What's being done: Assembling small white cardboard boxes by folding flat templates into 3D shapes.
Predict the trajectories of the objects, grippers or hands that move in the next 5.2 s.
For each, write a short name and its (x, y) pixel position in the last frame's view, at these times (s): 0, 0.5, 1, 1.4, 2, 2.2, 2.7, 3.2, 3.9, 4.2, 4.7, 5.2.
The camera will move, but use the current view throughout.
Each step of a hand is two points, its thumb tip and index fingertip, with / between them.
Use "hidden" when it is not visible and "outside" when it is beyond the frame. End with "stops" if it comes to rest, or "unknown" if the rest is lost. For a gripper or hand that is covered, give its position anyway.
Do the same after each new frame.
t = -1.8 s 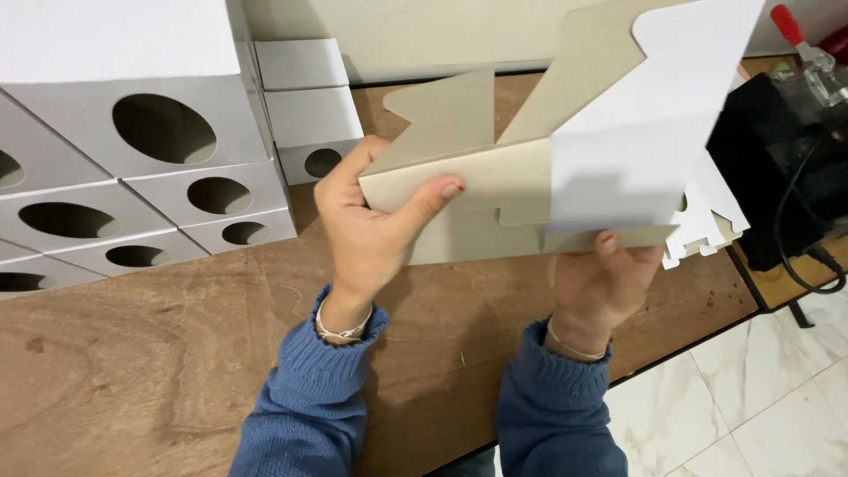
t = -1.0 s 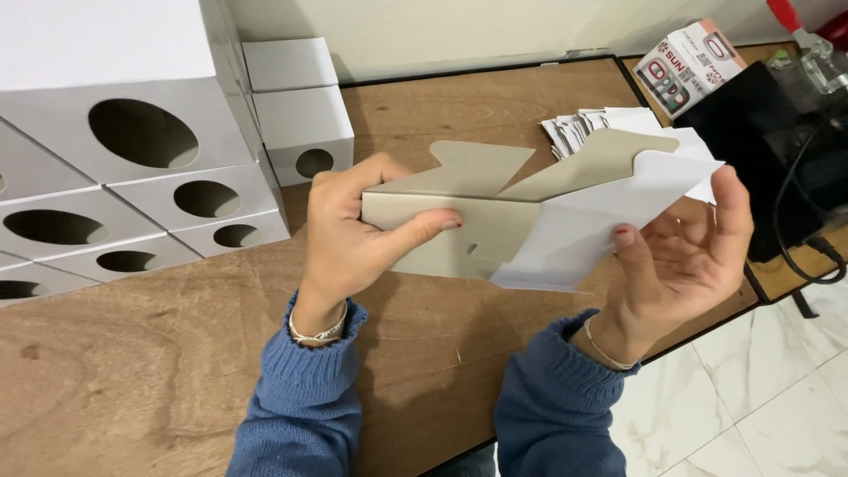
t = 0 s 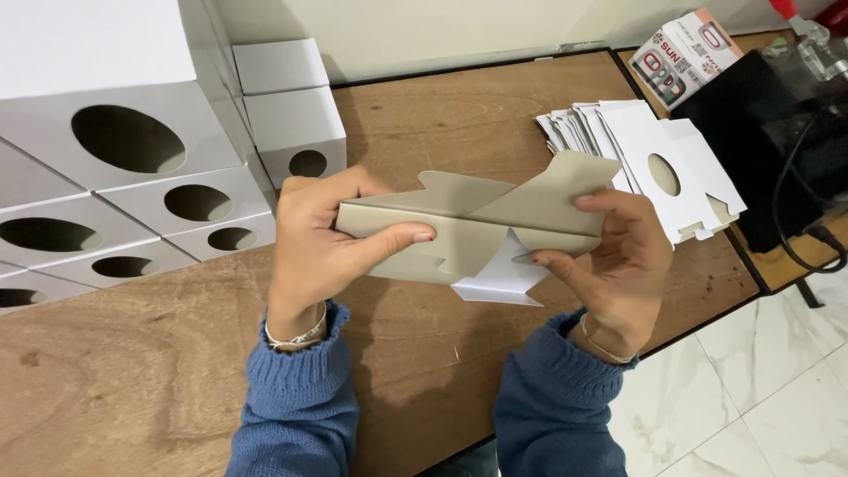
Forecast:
white cardboard box template: (484, 232) (477, 245) (478, 248) (490, 251) (492, 222) (488, 218) (493, 227) (491, 234) (500, 239) (508, 246) (506, 254) (499, 249)
left hand: (433, 226)/(395, 223) (437, 256)/(353, 202) (445, 260)/(446, 180) (446, 257)/(437, 225) (354, 179)/(403, 172) (345, 171)/(401, 170) (366, 185)/(415, 189) (403, 205)/(413, 194) (409, 204)/(410, 223) (426, 216)/(432, 225) (460, 248)/(446, 235) (452, 230)/(437, 248)
right hand: (529, 256)/(584, 209) (531, 253)/(535, 201) (544, 257)/(542, 258) (569, 247)/(576, 245) (661, 225)/(608, 207) (652, 211)/(605, 196) (648, 215)/(597, 217) (649, 240)/(610, 216) (636, 233)/(607, 234) (652, 234)/(628, 239) (598, 269)/(593, 232) (587, 243)/(581, 242)

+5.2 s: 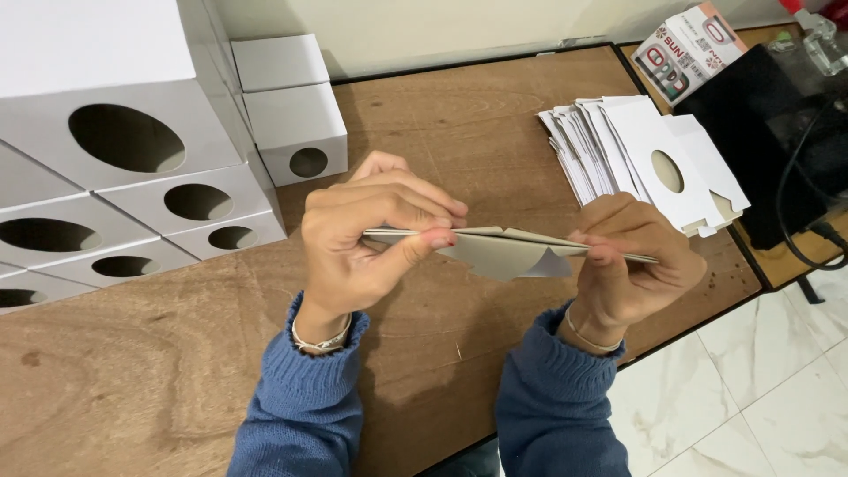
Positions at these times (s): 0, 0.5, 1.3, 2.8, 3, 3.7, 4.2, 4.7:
white cardboard box template: (506, 248) (501, 252) (485, 247) (458, 262) (438, 270) (407, 273) (416, 273) (417, 260)
left hand: (459, 229)/(443, 247) (459, 254)/(448, 238) (460, 243)/(440, 246) (452, 243)/(404, 260) (431, 252)/(394, 264) (401, 249)/(370, 271) (382, 242)/(385, 263) (402, 227)/(395, 244)
right hand: (595, 241)/(589, 241) (552, 251)/(572, 243) (520, 237)/(528, 239) (488, 234)/(486, 246) (455, 251)/(458, 247) (425, 246)/(429, 257) (428, 241)/(430, 252) (420, 230)/(425, 235)

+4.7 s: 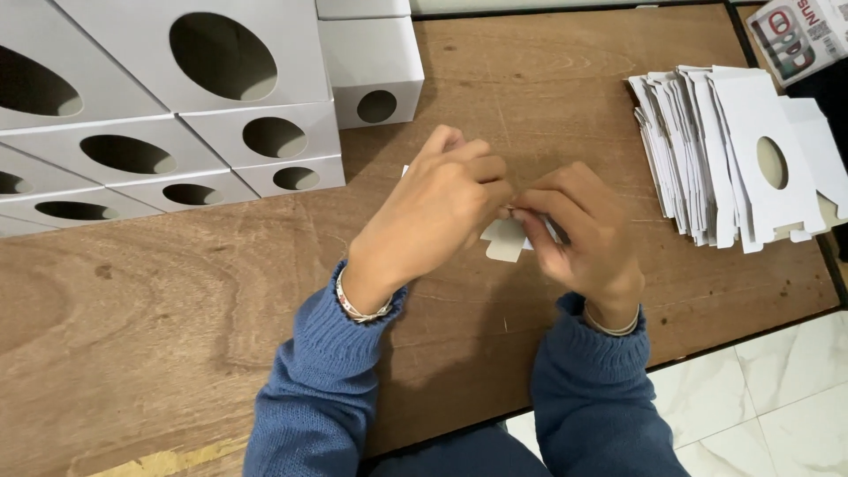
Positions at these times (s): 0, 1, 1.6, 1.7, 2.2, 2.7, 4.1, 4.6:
white cardboard box template: (506, 233) (540, 212) (571, 159) (571, 155) (561, 154) (558, 166) (564, 192) (543, 185)
left hand: (492, 195)/(484, 213) (541, 209)/(531, 186) (582, 214)/(565, 205) (588, 216)/(568, 207) (570, 205)/(551, 208) (542, 185)/(539, 186) (543, 222)/(523, 180) (523, 218)/(528, 188)
right hand: (517, 202)/(520, 208) (584, 210)/(579, 206) (642, 184)/(634, 184) (632, 189)/(628, 187) (619, 200)/(615, 197) (582, 217)/(605, 160) (634, 203)/(713, 165) (626, 217)/(578, 199)

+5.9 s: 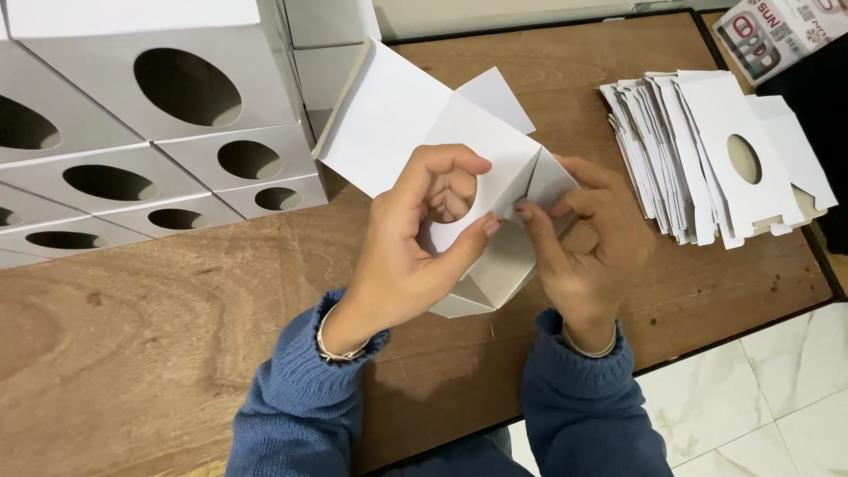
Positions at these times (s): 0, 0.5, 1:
white cardboard box template: (490, 186) (512, 192) (494, 169)
left hand: (492, 218)/(485, 170) (495, 214)/(490, 177) (433, 179)/(402, 130)
right hand: (524, 195)/(554, 213) (545, 190)/(595, 210) (491, 297)/(518, 203)

